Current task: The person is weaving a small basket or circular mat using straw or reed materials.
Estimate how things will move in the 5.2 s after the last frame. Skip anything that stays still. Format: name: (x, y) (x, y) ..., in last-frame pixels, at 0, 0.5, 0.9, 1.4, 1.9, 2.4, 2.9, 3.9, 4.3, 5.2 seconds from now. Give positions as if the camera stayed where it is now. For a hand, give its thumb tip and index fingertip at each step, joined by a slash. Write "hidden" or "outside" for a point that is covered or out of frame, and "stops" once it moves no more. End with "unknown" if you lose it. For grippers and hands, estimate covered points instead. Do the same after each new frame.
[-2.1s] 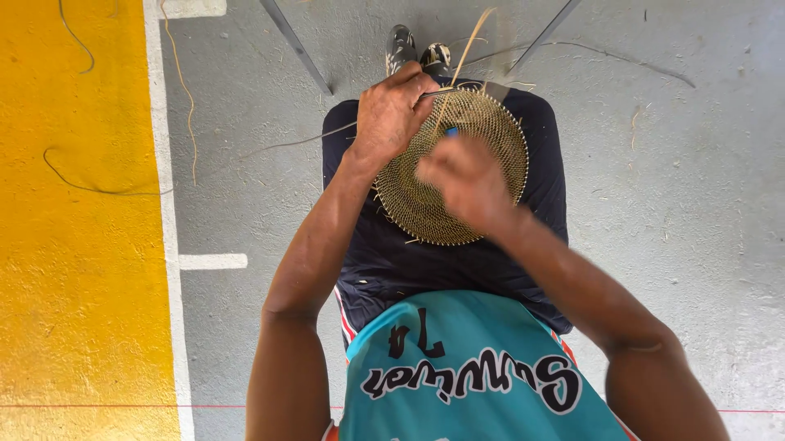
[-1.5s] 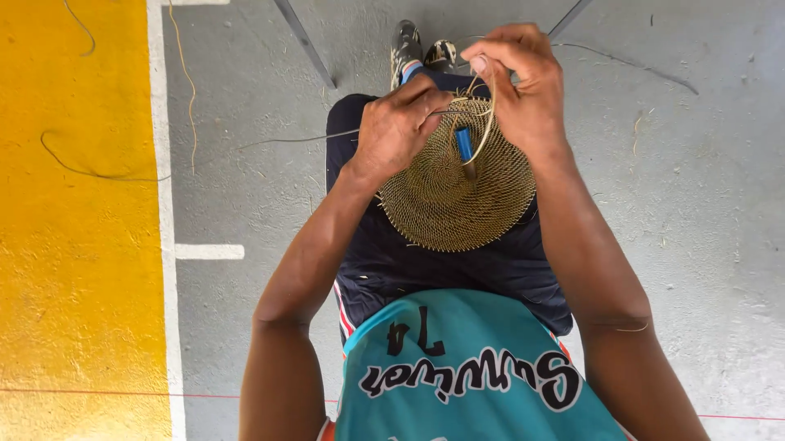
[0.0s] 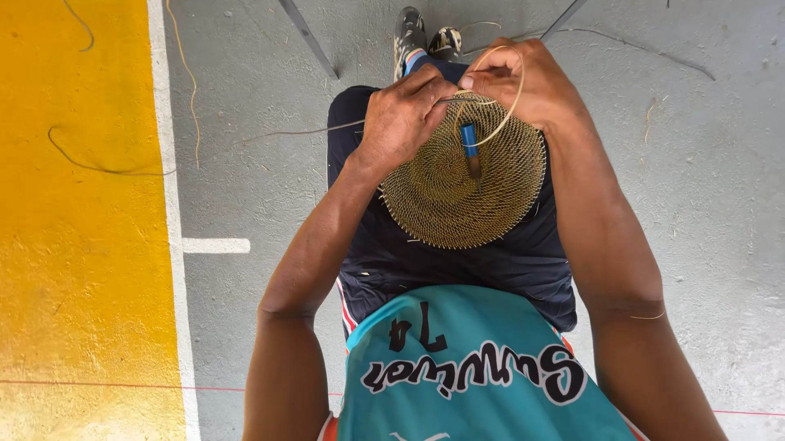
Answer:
pale straw weaving strip: (521, 81) (488, 95) (503, 70) (467, 52) outside (448, 44) (450, 59) (503, 38) (443, 165) (508, 92)
long dark reed strand: (243, 141) (241, 141) (270, 133) (269, 135) (257, 138) (250, 137) (247, 145) (246, 143) (263, 138) (234, 143)
left hand: (445, 104)/(449, 91) (441, 103)/(444, 90) (449, 104)/(449, 90) (449, 103)/(447, 93) (452, 99)/(441, 92) (449, 100)/(437, 95) (435, 93)/(441, 79) (437, 88)/(439, 79) (429, 86)/(431, 80) (439, 101)/(439, 88)
right hand: (464, 86)/(467, 81) (517, 82)/(517, 64) (453, 147)/(454, 144) (459, 129)/(458, 121) (436, 148)/(449, 138) (447, 161)/(450, 158) (456, 135)/(456, 123) (455, 99)/(457, 93) (423, 315)/(429, 311) (465, 55)/(470, 48)

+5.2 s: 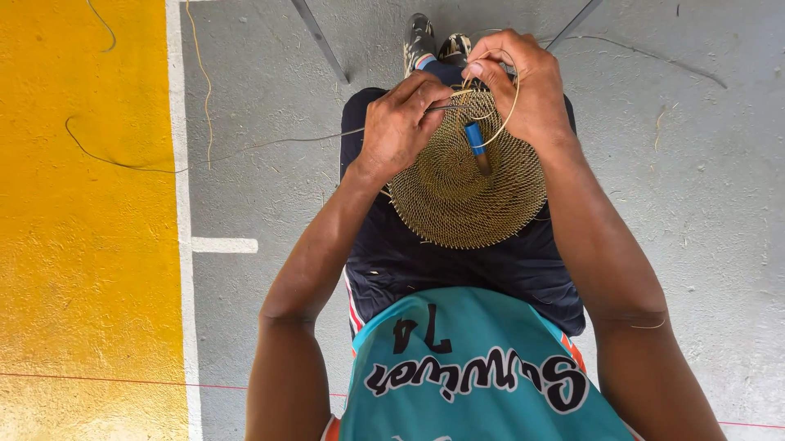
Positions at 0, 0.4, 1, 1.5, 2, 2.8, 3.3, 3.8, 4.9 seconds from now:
pale straw weaving strip: (514, 98) (482, 85) (503, 69) (486, 99) (471, 84) (466, 76) (464, 73) (482, 85) (464, 66)
long dark reed strand: (245, 147) (251, 149) (273, 142) (266, 144) (270, 170) (245, 226) (241, 233) (243, 239) (246, 241)
left hand: (445, 107)/(445, 95) (444, 108)/(446, 96) (442, 95)/(443, 87) (444, 96)/(446, 88) (447, 80)/(452, 50) (458, 90)/(454, 86) (450, 94)/(445, 88) (451, 86)/(445, 91) (446, 83)/(442, 81)
right hand: (471, 62)/(476, 55) (463, 74)/(467, 76) (455, 114)/(457, 97) (488, 109)/(502, 70) (485, 89)/(488, 81) (482, 90)/(485, 82) (489, 101)/(490, 92) (456, 156)/(454, 153) (433, 201)/(434, 194)

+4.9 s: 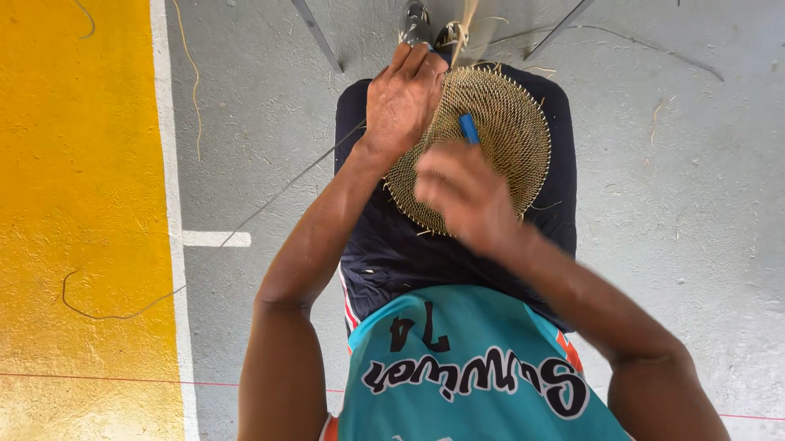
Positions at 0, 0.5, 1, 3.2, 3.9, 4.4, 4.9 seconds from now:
pale straw weaving strip: (455, 55) (440, 146) (454, 65) hidden (445, 41) (462, 65) (465, 64)
long dark reed strand: (229, 236) (223, 245) (223, 242) (246, 250) (242, 250) (234, 258) (236, 262)
left hand: (437, 73)/(433, 71) (436, 73)/(434, 71) (437, 77)/(439, 67) (430, 82)/(448, 59) (433, 78)/(448, 56) (427, 88)/(450, 60) (424, 82)/(432, 63)
right hand: (423, 195)/(424, 188) (425, 235)/(419, 241) (448, 31)/(450, 23) unknown

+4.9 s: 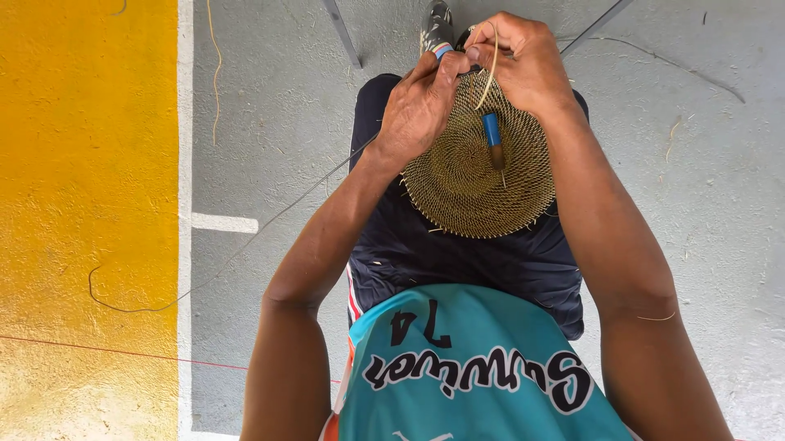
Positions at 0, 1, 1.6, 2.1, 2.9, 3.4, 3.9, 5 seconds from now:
pale straw weaving strip: (493, 61) (475, 47) (476, 42) (472, 44) (475, 56) (497, 11) hidden (456, 9)
long dark reed strand: (249, 240) (260, 222) (262, 220) (262, 221) (259, 224) (258, 231) (258, 232) (257, 237)
left hand: (451, 77)/(461, 57) (457, 75)/(456, 59) (463, 72)/(459, 66) (464, 77)/(488, 55) (454, 81)/(475, 54) (449, 78)/(452, 71) (452, 75)/(472, 50) (448, 63)/(463, 41)
right hand: (469, 48)/(472, 44) (471, 60)/(470, 59) (480, 71)/(489, 62) (481, 42)/(484, 37) (463, 123)/(459, 112) (484, 50)/(466, 49) unknown

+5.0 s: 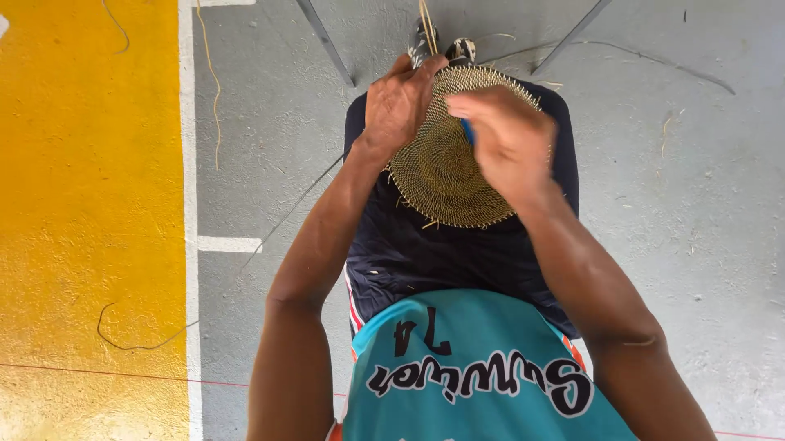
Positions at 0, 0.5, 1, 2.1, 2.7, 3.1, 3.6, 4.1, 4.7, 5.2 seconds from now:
pale straw weaving strip: (427, 25) (530, 98) (552, 74) (505, 106) (508, 76) (495, 80) (500, 82) (489, 78) (505, 76) (527, 74)
long dark reed strand: (254, 252) (207, 237) (243, 193) (241, 201) (242, 200) (239, 200) (243, 197) stops
left hand: (425, 75)/(436, 53) (445, 82)/(467, 56) (440, 89)/(454, 52) (444, 90)/(445, 61) (445, 88)/(449, 63) (444, 88)/(448, 63) (446, 85)/(449, 58) (447, 86)/(454, 64) (453, 86)/(452, 73) (456, 87)/(451, 79)
right hand: (479, 107)/(465, 98) (513, 22)/(506, 0) (487, 16)/(493, 10) (456, 61)/(460, 58) (457, 58)/(463, 55) (466, 74)/(463, 64) (467, 70)/(466, 63) (469, 71)/(465, 68) (464, 72)/(465, 68) (462, 73)/(466, 69)

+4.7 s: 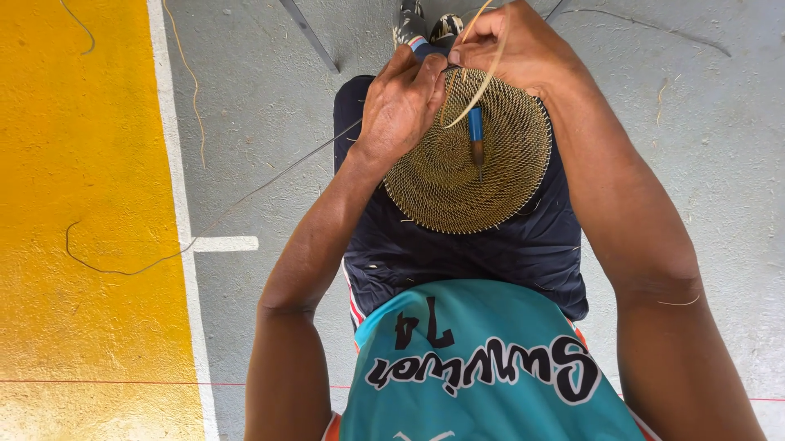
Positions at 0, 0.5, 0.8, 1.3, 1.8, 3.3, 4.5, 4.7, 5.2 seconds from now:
pale straw weaving strip: (495, 61) (519, 59) (455, 55) (475, 58) (460, 50) (471, 51) (463, 30) (475, 14) (450, 21)
long dark reed strand: (233, 206) (230, 206) (226, 209) (223, 205) (227, 204) (224, 201) (224, 179) (224, 187) (227, 199)
left hand: (441, 76)/(439, 62) (443, 77)/(438, 69) (437, 76)/(436, 66) (440, 81)/(436, 72) (440, 69)/(439, 63) (437, 78)/(457, 48) (440, 78)/(434, 67) (441, 79)/(441, 69) (440, 82)/(453, 57)
right hand: (452, 59)/(453, 55) (450, 60)/(454, 56) (452, 57)/(451, 49) (452, 63)/(456, 61) (463, 96)/(467, 83) (449, 115)/(444, 106) (454, 83)/(460, 75) (463, 55)/(463, 54) (467, 86)/(471, 79)

